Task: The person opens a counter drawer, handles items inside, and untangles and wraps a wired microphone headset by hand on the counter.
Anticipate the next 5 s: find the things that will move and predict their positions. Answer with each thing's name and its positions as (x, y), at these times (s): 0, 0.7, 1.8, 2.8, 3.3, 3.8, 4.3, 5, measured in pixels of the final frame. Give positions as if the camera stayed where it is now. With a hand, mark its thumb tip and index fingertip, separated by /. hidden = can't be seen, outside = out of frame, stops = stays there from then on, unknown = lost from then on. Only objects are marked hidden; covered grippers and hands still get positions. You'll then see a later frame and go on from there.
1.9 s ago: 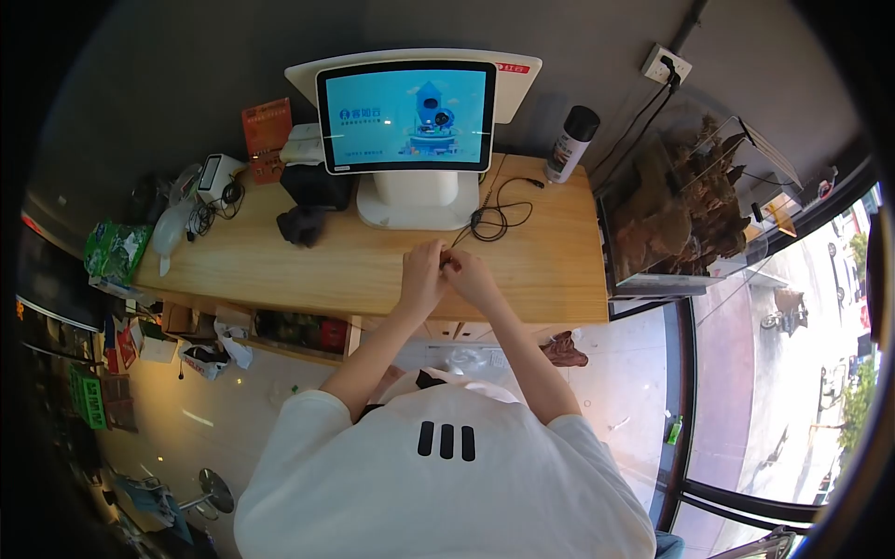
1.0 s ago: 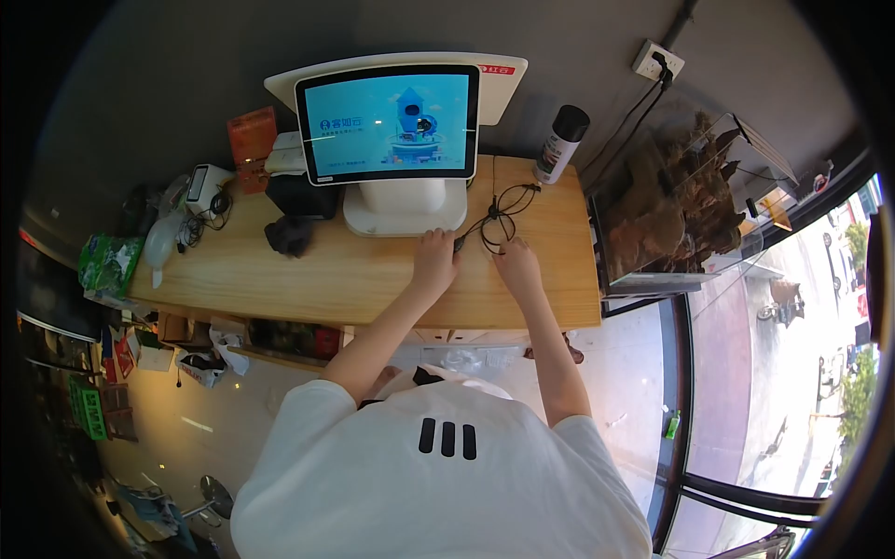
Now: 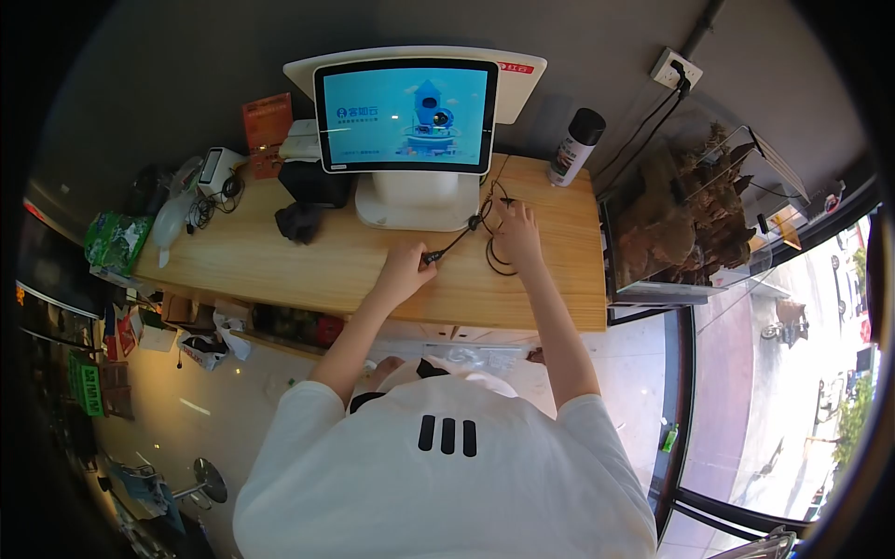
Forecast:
black wired microphone headset: (485, 229) (498, 243) (492, 232) (477, 252) (465, 253) (467, 255) (482, 264) (469, 277)
left hand: (433, 267)/(425, 260) (416, 253)/(408, 249) (437, 284)/(432, 274) (421, 269)/(415, 259) (406, 265)/(401, 253) (430, 266)/(427, 246) (451, 245)/(451, 234) (446, 244)/(448, 237)
right hand: (501, 226)/(501, 207) (550, 257)/(545, 250) (516, 223)/(524, 227) (489, 221)/(494, 230) (483, 252)/(485, 232) (488, 252)/(486, 243) (493, 221)/(493, 211) (464, 241)/(468, 230)

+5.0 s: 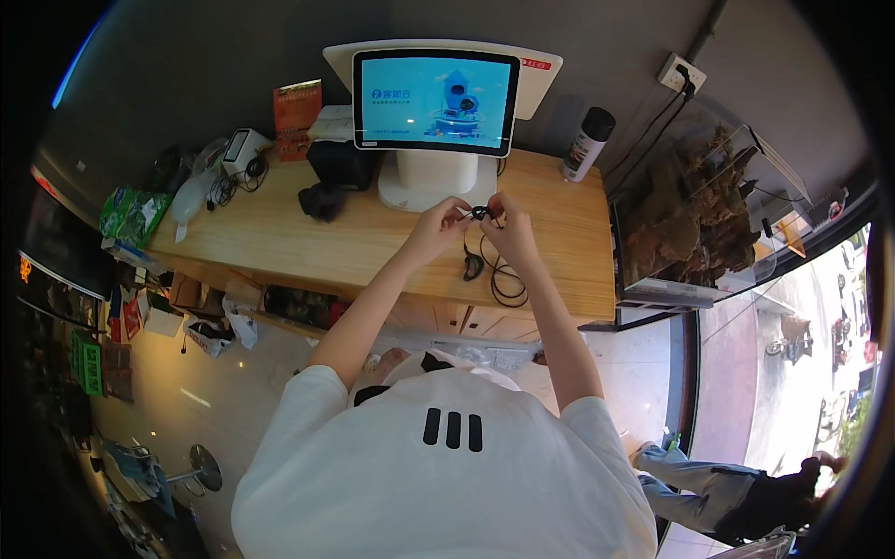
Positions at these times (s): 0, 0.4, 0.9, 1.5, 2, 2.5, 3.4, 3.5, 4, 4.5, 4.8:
left hand: (468, 221)/(469, 215) (451, 223)/(452, 221) (440, 225)/(442, 220) (453, 247)/(452, 237) (462, 254)/(447, 230) (461, 256)/(448, 228) (458, 262)/(447, 231) (458, 260)/(446, 227) (468, 257)/(451, 231) (463, 251)/(442, 232) (464, 245)/(445, 234)
right hand: (485, 218)/(489, 208) (518, 206)/(521, 205) (513, 215)/(515, 211) (478, 219)/(477, 212) (486, 208)/(482, 205) (475, 226)/(478, 218) (498, 209)/(496, 206) (500, 209)/(498, 206) (497, 212)/(493, 210) (507, 212)/(504, 210) (495, 214)/(492, 212)

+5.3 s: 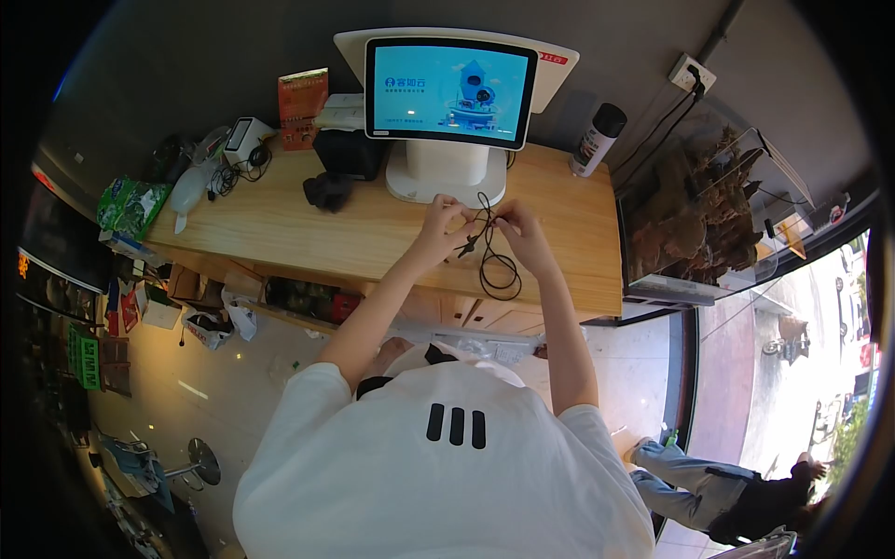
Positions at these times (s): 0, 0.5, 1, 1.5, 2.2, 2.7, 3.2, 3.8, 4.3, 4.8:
black wired microphone headset: (487, 247) (484, 249) (483, 244) (481, 243) (481, 242) (475, 235) (422, 226) (396, 216) (388, 216) (397, 216)
left hand: (472, 227)/(465, 219) (478, 214)/(476, 216) (460, 210)/(457, 213) (458, 197)/(455, 199) (469, 206)/(463, 208) (458, 201)/(454, 202) (371, 189)/(372, 190) (350, 203)/(350, 202) (347, 198)/(349, 199) (350, 222)/(347, 212)
right hand: (497, 219)/(496, 215) (487, 232)/(480, 219) (491, 229)/(495, 229) (488, 242)/(492, 243) (485, 230)/(481, 238) (477, 227)/(476, 231) (423, 225)/(427, 226) (406, 207)/(400, 213) (376, 222)/(383, 220) (387, 219)/(386, 219)

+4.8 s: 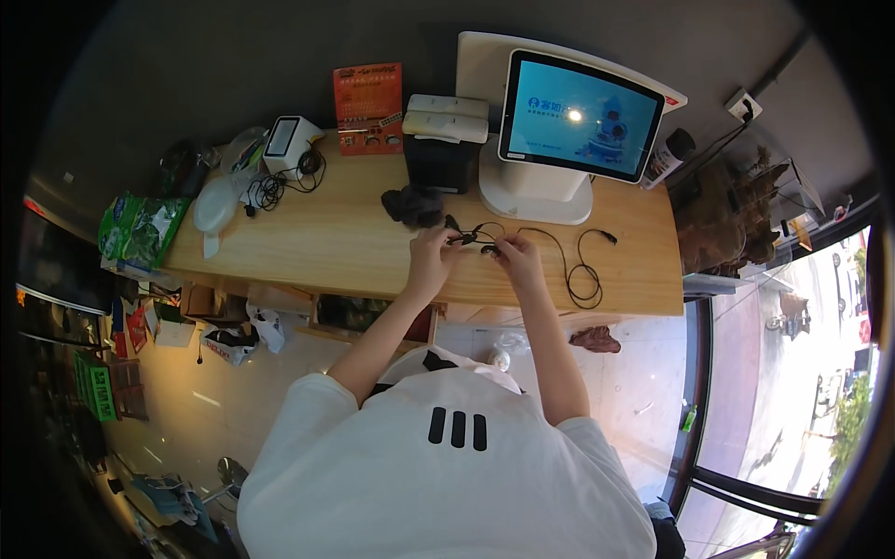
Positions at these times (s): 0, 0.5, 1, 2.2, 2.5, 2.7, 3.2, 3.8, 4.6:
black wired microphone headset: (515, 239) (527, 240) (532, 240) (519, 272) (519, 272) (519, 272) (550, 260) (506, 267) (530, 264)
dark gray cloth: (413, 205) (413, 205) (413, 205) (428, 200) (505, 247) (530, 251) (526, 263) (524, 254) (458, 232)
left hand: (459, 244)/(455, 234) (471, 252)/(467, 246) (439, 236)/(437, 232) (415, 207)/(419, 190) (493, 247)/(497, 227) (475, 259)/(481, 249) (477, 259)/(483, 253) (479, 272)/(484, 260) (438, 256)/(433, 237)
right hand: (499, 240)/(496, 240) (526, 231)/(527, 233) (559, 228)/(568, 222) (521, 227)/(533, 205) (506, 246)/(507, 222) (530, 247)/(534, 230) (524, 284)/(521, 277) (523, 260)/(525, 242) (455, 250)/(448, 240)

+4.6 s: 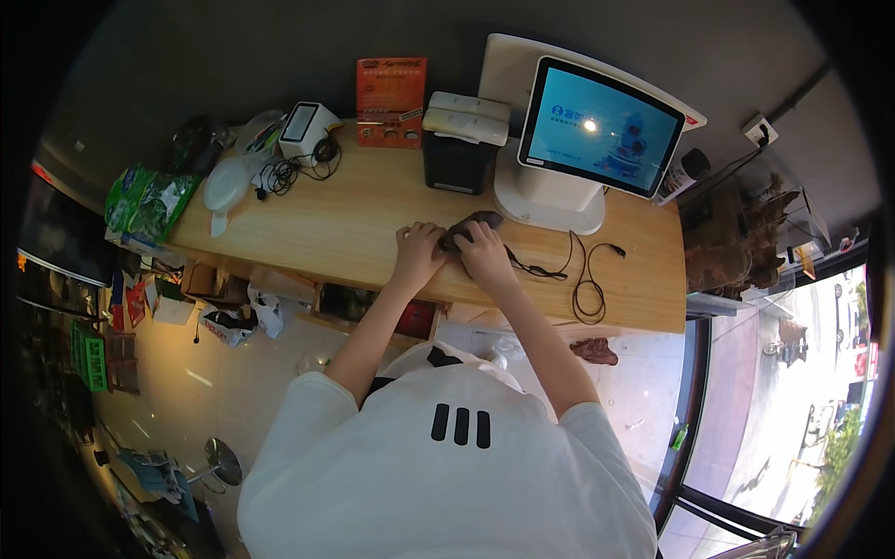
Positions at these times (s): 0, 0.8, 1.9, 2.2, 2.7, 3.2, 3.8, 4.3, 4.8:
black wired microphone headset: (540, 270) (529, 264) (571, 267) (557, 265) (574, 257) (561, 255) (570, 256) (572, 256) (596, 273)
dark gray cloth: (470, 232) (558, 238) (593, 253) (580, 260) (645, 280) (628, 283) (649, 303) (642, 297) (664, 290)
left hand: (449, 254)/(445, 235) (451, 251)/(451, 227) (547, 269)/(547, 264) (545, 266)/(546, 262) (600, 297)/(601, 292) (594, 282)/(592, 280) (599, 287)/(592, 284) (598, 286)/(592, 284) (589, 282)/(587, 281)
right hand: (466, 250)/(460, 240) (559, 241)/(567, 224) (589, 277)/(587, 271) (566, 282)/(563, 273) (645, 286)/(649, 271) (623, 303)/(626, 289) (650, 328)/(646, 322) (639, 316)/(638, 303) (660, 305)/(663, 292)

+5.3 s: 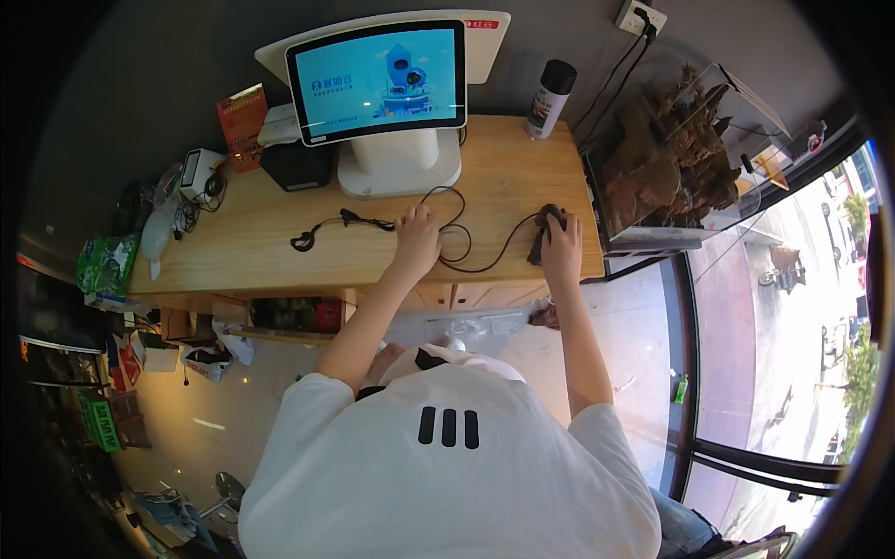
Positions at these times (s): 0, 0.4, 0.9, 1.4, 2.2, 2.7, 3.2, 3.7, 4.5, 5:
black wired microphone headset: (442, 229) (420, 227) (407, 217) (403, 205) (387, 212) (378, 219) (376, 222) (324, 239) (212, 288) (181, 312)
dark gray cloth: (547, 229) (568, 213) (526, 178) (563, 196) (539, 193) stops
left hand: (436, 236)/(432, 227) (402, 225)/(405, 214) (436, 244)/(441, 246) (421, 227)/(421, 218) (396, 233)/(391, 222) (394, 257)/(390, 247) (376, 236)/(363, 213) (315, 239)/(313, 221) (202, 286)/(200, 271) (178, 320)/(176, 309)
right hand: (550, 231)/(551, 215) (572, 211)/(577, 195) (525, 178)/(518, 167) (564, 195)/(563, 179) (480, 197)/(490, 175) (416, 243)/(395, 229) (402, 242)/(392, 232) (322, 247)/(321, 225) (214, 290)/(217, 269) (185, 318)/(186, 305)

